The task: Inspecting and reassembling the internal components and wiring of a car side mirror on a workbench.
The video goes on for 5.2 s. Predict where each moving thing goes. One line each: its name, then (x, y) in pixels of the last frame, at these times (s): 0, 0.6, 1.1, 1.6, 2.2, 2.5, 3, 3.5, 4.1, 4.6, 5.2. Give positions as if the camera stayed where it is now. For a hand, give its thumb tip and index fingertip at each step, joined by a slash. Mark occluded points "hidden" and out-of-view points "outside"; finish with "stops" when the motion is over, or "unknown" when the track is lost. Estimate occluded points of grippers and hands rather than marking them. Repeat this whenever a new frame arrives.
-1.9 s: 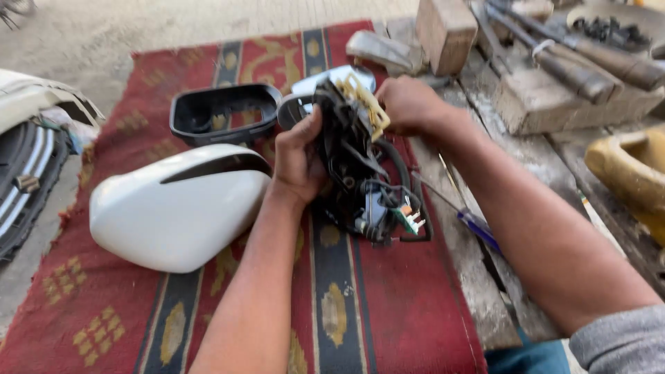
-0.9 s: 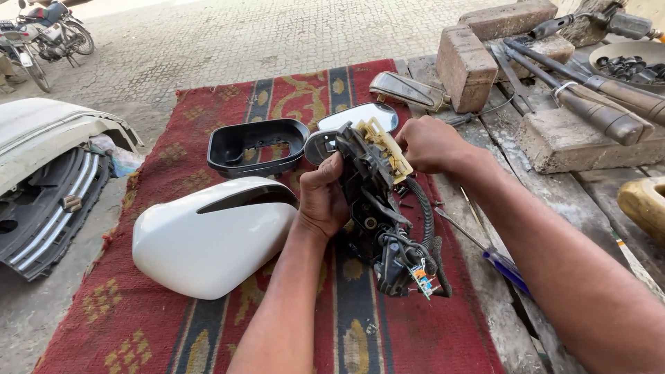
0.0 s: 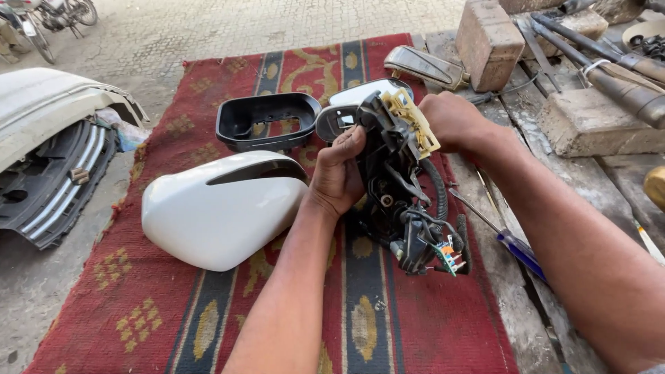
black mirror mechanism with wiring: (397, 182) (395, 181) (396, 182) (400, 200) (400, 199) (391, 185) (396, 187) (395, 184) (395, 186) (364, 187) (385, 230)
small gear on metal shaft: hidden hidden hidden hidden hidden hidden hidden hidden hidden (430, 146) (457, 90)
left hand: (365, 130)/(383, 120) (364, 125)/(385, 119) (359, 129)/(381, 119) (366, 154)/(388, 128) (366, 158)/(387, 133) (360, 135)/(375, 126) (361, 139)/(377, 124) (362, 134)/(377, 117) (362, 136)/(378, 119) (349, 111)/(369, 110) (430, 173)/(417, 183)
right hand: (418, 135)/(418, 135) (418, 132)/(417, 137) (414, 135)/(415, 138) (416, 141)/(416, 143) (411, 141)/(413, 144) (427, 130)/(414, 126) (438, 152)/(426, 149) (439, 156)/(430, 152) (448, 155)/(432, 154) (440, 147)/(430, 139) (459, 96)/(461, 87)

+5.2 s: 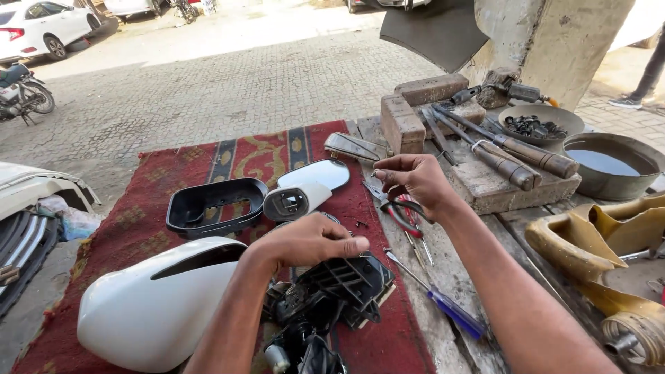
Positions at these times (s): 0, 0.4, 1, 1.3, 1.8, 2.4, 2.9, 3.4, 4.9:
small gear on metal shaft: (375, 171) (345, 177) (330, 165) (324, 161) (324, 160) (324, 154) (326, 160) (340, 177) (318, 161)
red and grey handled pliers: (393, 210) (393, 210) (393, 210) (393, 210) (364, 197) (403, 231) (389, 239) stops
left hand: (357, 245)/(350, 254) (342, 180)/(339, 171) (324, 171)/(322, 161) (320, 165)/(317, 157) (321, 164)/(318, 155) (318, 157)/(317, 150) (322, 161)/(321, 153) (334, 183)/(335, 171) (313, 165)/(315, 159)
right hand: (377, 177)/(379, 168) (347, 181)/(351, 168) (358, 166)/(361, 166) (373, 205)/(378, 191) (360, 200)/(367, 174) (402, 232)/(401, 218) (361, 225)/(360, 225) (387, 161)/(386, 166) (304, 286)/(308, 262)

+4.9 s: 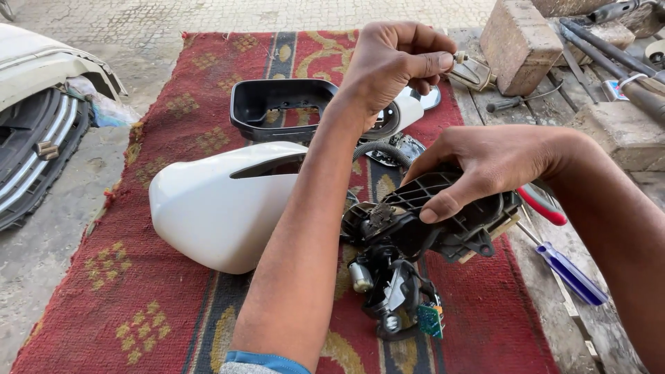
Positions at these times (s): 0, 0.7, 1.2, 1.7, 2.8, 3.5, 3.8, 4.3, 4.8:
black mirror mechanism with wiring: (416, 234) (416, 225) (473, 199) (518, 168) (591, 228) stops
small gear on metal shaft: (459, 57) (461, 26) outside outside hidden (490, 7) (514, 22) (528, 0) (527, 3)
left hand: (453, 62)/(453, 54) (451, 36)/(450, 22) (445, 6)/(427, 12) (439, 6)/outside (438, 31)/(425, 32) (466, 21)/(460, 8) (487, 37)/(480, 24) (484, 28)/(481, 13) (485, 30)/(480, 12)
right hand: (424, 217)/(405, 189) (415, 205)/(398, 202) (494, 179)/(448, 170) (548, 133)/(484, 138) (361, 217)/(343, 231) (458, 93)/(451, 81) (497, 27)/(498, 14) (509, 28)/(518, 3) (501, 37)/(509, 13)

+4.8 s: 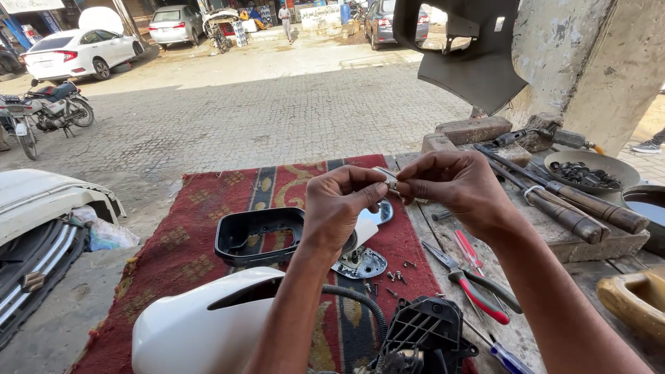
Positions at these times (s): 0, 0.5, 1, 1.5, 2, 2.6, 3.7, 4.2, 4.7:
small gear on metal shaft: (393, 185) (396, 193) (401, 200) (397, 201) (397, 204) hidden (383, 289) stops
left hand: (388, 187)/(384, 175) (392, 188)/(386, 181) (401, 205)/(395, 189) (406, 205)/(394, 188) (395, 204)/(393, 193) (395, 260)/(404, 260) (438, 236)/(444, 191) (384, 178)/(388, 148) (463, 201)/(468, 162)
right hand: (399, 191)/(400, 176) (394, 196)/(397, 183) (402, 199)/(403, 188) (397, 195)/(401, 184) (397, 193)/(402, 181) (396, 207)/(402, 195) (401, 232)/(399, 229) (439, 202)/(438, 196) (407, 215)/(406, 204)

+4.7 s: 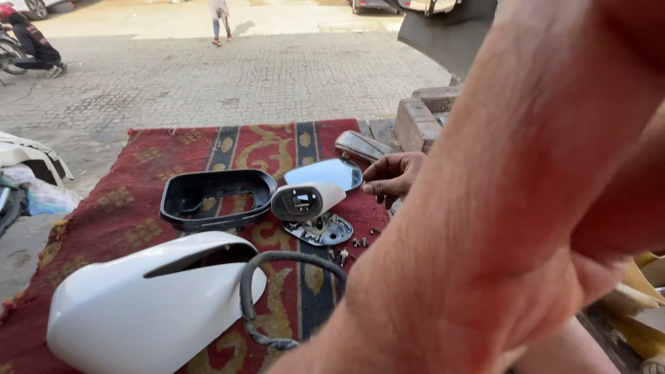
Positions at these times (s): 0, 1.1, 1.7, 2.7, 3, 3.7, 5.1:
small gear on metal shaft: (343, 256) (343, 256) hidden (367, 183) (366, 185) (360, 187) (361, 192)
left hand: (439, 155)/(448, 109) (351, 233)/(359, 231) (349, 254)/(354, 249) (366, 193)/(363, 185) stops
right hand: (376, 180)/(376, 168) (371, 212)/(374, 200) (372, 217)/(370, 205) (380, 188)/(379, 181) (379, 185)/(376, 183) (376, 187)/(375, 186) (378, 192)/(377, 184)

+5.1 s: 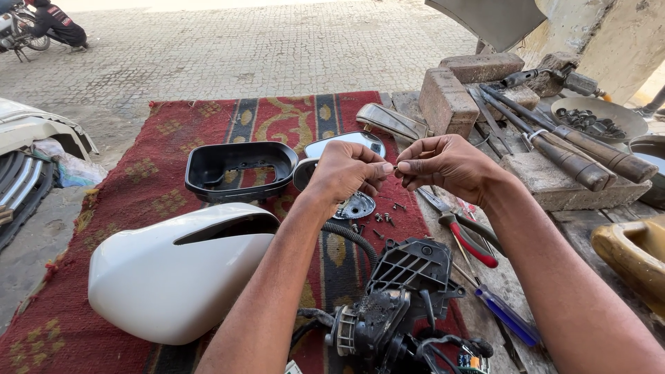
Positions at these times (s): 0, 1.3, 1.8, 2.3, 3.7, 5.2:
black mirror mechanism with wiring: (395, 306) (395, 306) (395, 306) (395, 306) (383, 245) (358, 247)
small gear on metal shaft: (395, 168) (394, 174) (395, 174) (394, 172) (393, 130) (381, 255)
left hand: (389, 167)/(386, 165) (390, 173)/(388, 163) (393, 176)/(381, 144) (393, 158)/(385, 154) (397, 228)/(404, 153) (337, 197)/(353, 166)
right hand: (403, 170)/(403, 162) (404, 175)/(397, 167) (401, 188)/(393, 167) (401, 184)/(395, 166) (397, 149)/(397, 123) (386, 269)/(376, 248)

